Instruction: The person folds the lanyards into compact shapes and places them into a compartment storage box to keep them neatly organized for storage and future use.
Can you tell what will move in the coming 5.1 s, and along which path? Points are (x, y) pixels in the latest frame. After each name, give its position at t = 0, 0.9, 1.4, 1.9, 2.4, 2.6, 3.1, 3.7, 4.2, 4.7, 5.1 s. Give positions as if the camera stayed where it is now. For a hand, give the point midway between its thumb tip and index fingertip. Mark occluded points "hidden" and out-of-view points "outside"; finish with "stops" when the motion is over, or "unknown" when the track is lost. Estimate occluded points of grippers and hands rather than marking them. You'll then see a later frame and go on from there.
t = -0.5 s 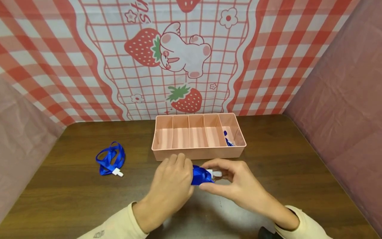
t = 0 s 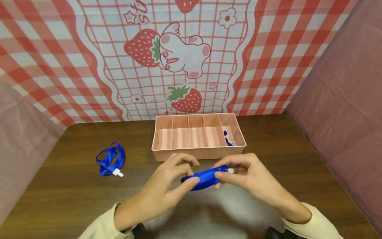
blue lanyard with white clip: (205, 179) (211, 187) (211, 185) (213, 188) (216, 183) (212, 183) (208, 178) (208, 176) (203, 177) (196, 136) (193, 143)
left hand: (200, 182) (206, 196) (210, 191) (210, 195) (219, 196) (219, 198) (213, 186) (209, 176) (207, 169) (175, 175) (141, 166)
right hand: (218, 172) (224, 171) (217, 169) (217, 168) (216, 164) (215, 164) (212, 169) (208, 176) (205, 173) (200, 134) (201, 143)

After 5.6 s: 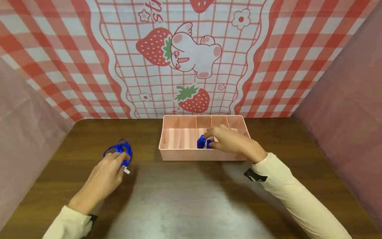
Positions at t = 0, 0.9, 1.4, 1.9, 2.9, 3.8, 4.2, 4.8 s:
blue lanyard with white clip: (120, 153) (145, 166) (176, 191) (204, 189) (210, 200) (207, 186) (209, 183) (211, 188)
left hand: (131, 163) (157, 171) (184, 175) (201, 176) (201, 183) (172, 167) (171, 161) (163, 171)
right hand: (210, 141) (212, 160) (191, 170) (198, 179) (203, 191) (211, 191) (215, 190) (224, 194)

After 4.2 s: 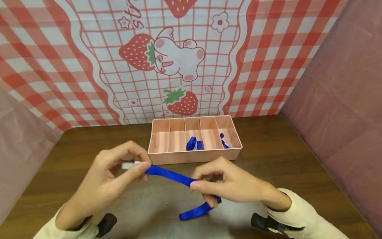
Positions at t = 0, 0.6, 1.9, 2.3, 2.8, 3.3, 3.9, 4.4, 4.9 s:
blue lanyard with white clip: (188, 183) (192, 187) (197, 188) (196, 191) (190, 184) (190, 178) (191, 176) (182, 189) (182, 188)
left hand: (153, 164) (147, 174) (140, 173) (136, 174) (126, 172) (119, 172) (119, 176) (100, 207) (111, 197)
right hand: (199, 190) (210, 193) (243, 190) (244, 199) (258, 189) (268, 178) (273, 169) (270, 168) (267, 167)

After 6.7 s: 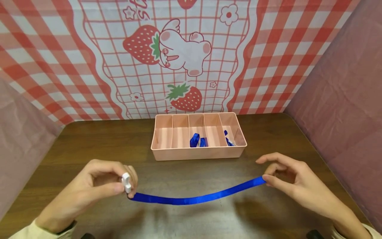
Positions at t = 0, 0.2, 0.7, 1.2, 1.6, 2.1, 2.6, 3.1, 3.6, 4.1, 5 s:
blue lanyard with white clip: (188, 201) (191, 199) (191, 198) (192, 195) (190, 193) (197, 190) (202, 187) (202, 184) (202, 178) (201, 172) (203, 171)
left hand: (133, 185) (138, 183) (151, 178) (165, 176) (183, 176) (206, 181) (213, 178) (212, 179) (216, 181) (207, 176) (201, 173)
right hand: (264, 170) (260, 169) (252, 170) (242, 165) (219, 162) (208, 164) (210, 166) (203, 167) (206, 162) (209, 161) (217, 171)

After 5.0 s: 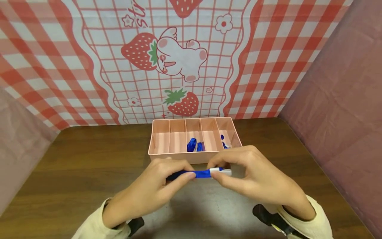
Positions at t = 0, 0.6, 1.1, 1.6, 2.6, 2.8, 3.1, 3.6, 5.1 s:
blue lanyard with white clip: (200, 175) (202, 175) (205, 167) (211, 160) (202, 176) (203, 171) (205, 179) (203, 175) (188, 186)
left hand: (198, 176) (191, 178) (184, 174) (183, 175) (182, 210) (183, 206) (185, 217) (189, 207) (199, 185)
right hand: (214, 174) (224, 174) (239, 162) (249, 145) (233, 148) (230, 147) (230, 150) (226, 160) (198, 185)

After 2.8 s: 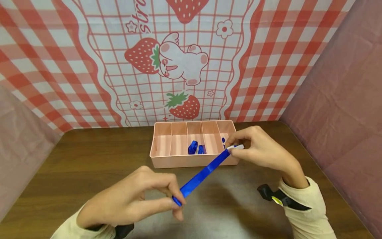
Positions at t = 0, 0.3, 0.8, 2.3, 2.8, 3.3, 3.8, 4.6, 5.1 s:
blue lanyard with white clip: (204, 173) (206, 181) (204, 177) (189, 188) (188, 188) (192, 184) (194, 182) (196, 177) (196, 177)
left hand: (184, 207) (186, 218) (190, 208) (200, 187) (198, 184) (197, 181) (198, 182) (185, 180) (186, 183)
right hand: (231, 150) (231, 153) (227, 162) (199, 187) (195, 188) (199, 184) (207, 177) (214, 173) (214, 172)

